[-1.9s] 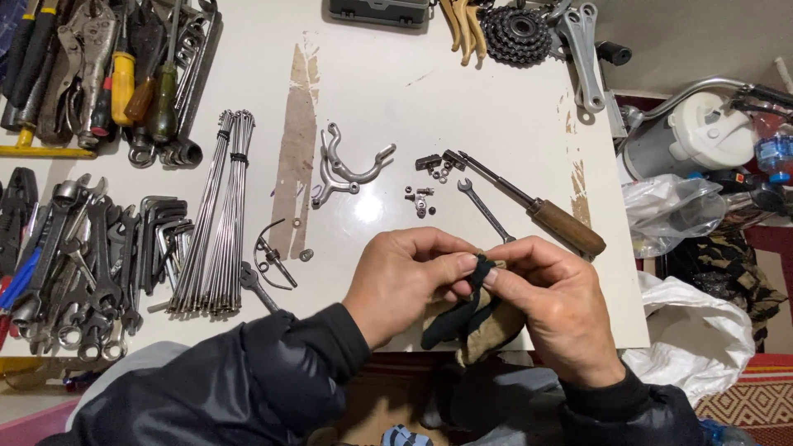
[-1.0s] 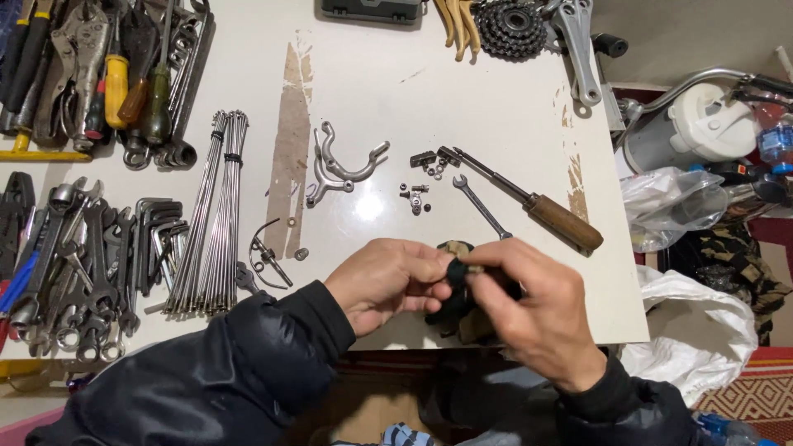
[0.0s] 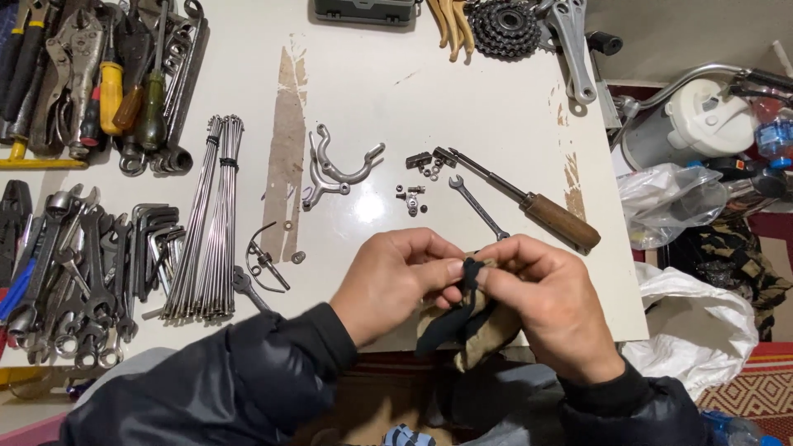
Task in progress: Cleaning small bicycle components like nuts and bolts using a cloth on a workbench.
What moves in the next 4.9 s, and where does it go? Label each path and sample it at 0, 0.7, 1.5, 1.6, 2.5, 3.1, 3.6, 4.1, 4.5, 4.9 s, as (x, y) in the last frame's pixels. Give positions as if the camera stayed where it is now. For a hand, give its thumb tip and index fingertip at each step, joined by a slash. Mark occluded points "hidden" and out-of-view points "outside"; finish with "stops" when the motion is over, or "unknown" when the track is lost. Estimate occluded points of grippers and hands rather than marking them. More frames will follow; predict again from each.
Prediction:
tan and black cloth: (472, 317) (470, 320) (487, 287) (503, 276) (490, 292) (490, 294) (490, 290) stops
left hand: (462, 269)/(464, 271) (462, 269)/(461, 271) (411, 233)/(415, 237) (385, 215)/(387, 228) (371, 203)/(374, 212) (367, 205)/(361, 220) (403, 218)/(401, 209) (409, 219)/(410, 211) (411, 219)/(414, 210) (414, 219)/(411, 217)
right hand: (478, 274)/(472, 264) (475, 271)/(469, 264) (506, 240)/(506, 225) (539, 225)/(542, 207) (518, 241)/(514, 228) (514, 245)/(510, 231) stops

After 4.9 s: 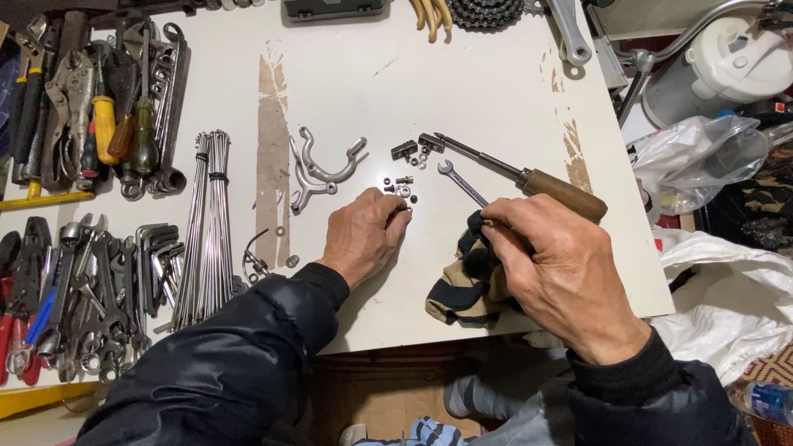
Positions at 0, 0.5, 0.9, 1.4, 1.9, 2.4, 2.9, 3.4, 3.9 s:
tan and black cloth: (470, 278) (470, 278) (468, 281) (468, 282) (490, 256) (451, 277) (444, 282) (456, 278) (461, 266)
small silver washer: (404, 192) (404, 192) (404, 192) (397, 184) (389, 173) hidden hidden hidden (440, 223)
left hand: (406, 213)/(403, 211) (397, 198)/(400, 187) (400, 195)/(404, 186) (403, 197)/(403, 191) (389, 178)/(387, 162) (426, 236)/(429, 188) (431, 241)/(433, 200) (441, 244)/(444, 208) (435, 228)/(441, 212)
right hand: (488, 229)/(483, 214) (487, 231)/(481, 218) (483, 235)/(480, 225) (487, 232)/(480, 221) (526, 197)/(523, 184) (448, 236)/(443, 218) (449, 231)/(447, 220) (459, 229)/(459, 220) (484, 220)/(487, 199)

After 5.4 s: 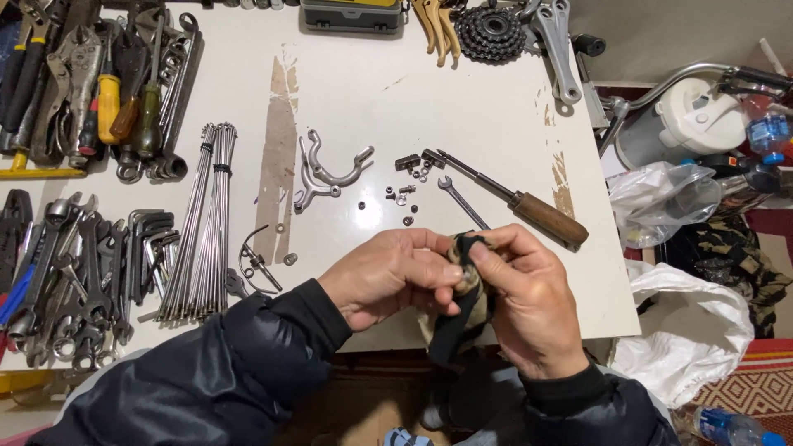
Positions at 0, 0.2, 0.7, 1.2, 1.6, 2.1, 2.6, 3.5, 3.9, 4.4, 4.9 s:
tan and black cloth: (461, 297) (466, 274) (449, 281) (446, 283) (464, 285) (460, 280) (444, 287) (464, 289) (451, 299) (451, 297) (466, 284)
small silver washer: (465, 271) (449, 244) (453, 247) (457, 250) (460, 252) (451, 242) (454, 246) (461, 252) (458, 251) (454, 249) (450, 247)
left hand: (455, 275)/(458, 252) (443, 250)/(463, 229) (443, 255)/(450, 240) (447, 264)/(448, 244) (454, 258)/(459, 242) (447, 246)/(464, 234) (439, 253)/(455, 243) (455, 254)/(456, 242) (458, 260)/(464, 252) (454, 260)/(456, 247) (446, 246)/(461, 241)
right hand: (476, 250)/(474, 243) (504, 238)/(502, 224) (452, 266)/(449, 246) (461, 269)/(453, 253) (479, 252)/(478, 241) (488, 247)/(489, 233) (453, 269)/(445, 255) (491, 240)/(496, 231) (478, 258)/(477, 251) (471, 257)/(471, 248) (504, 237)/(508, 225)

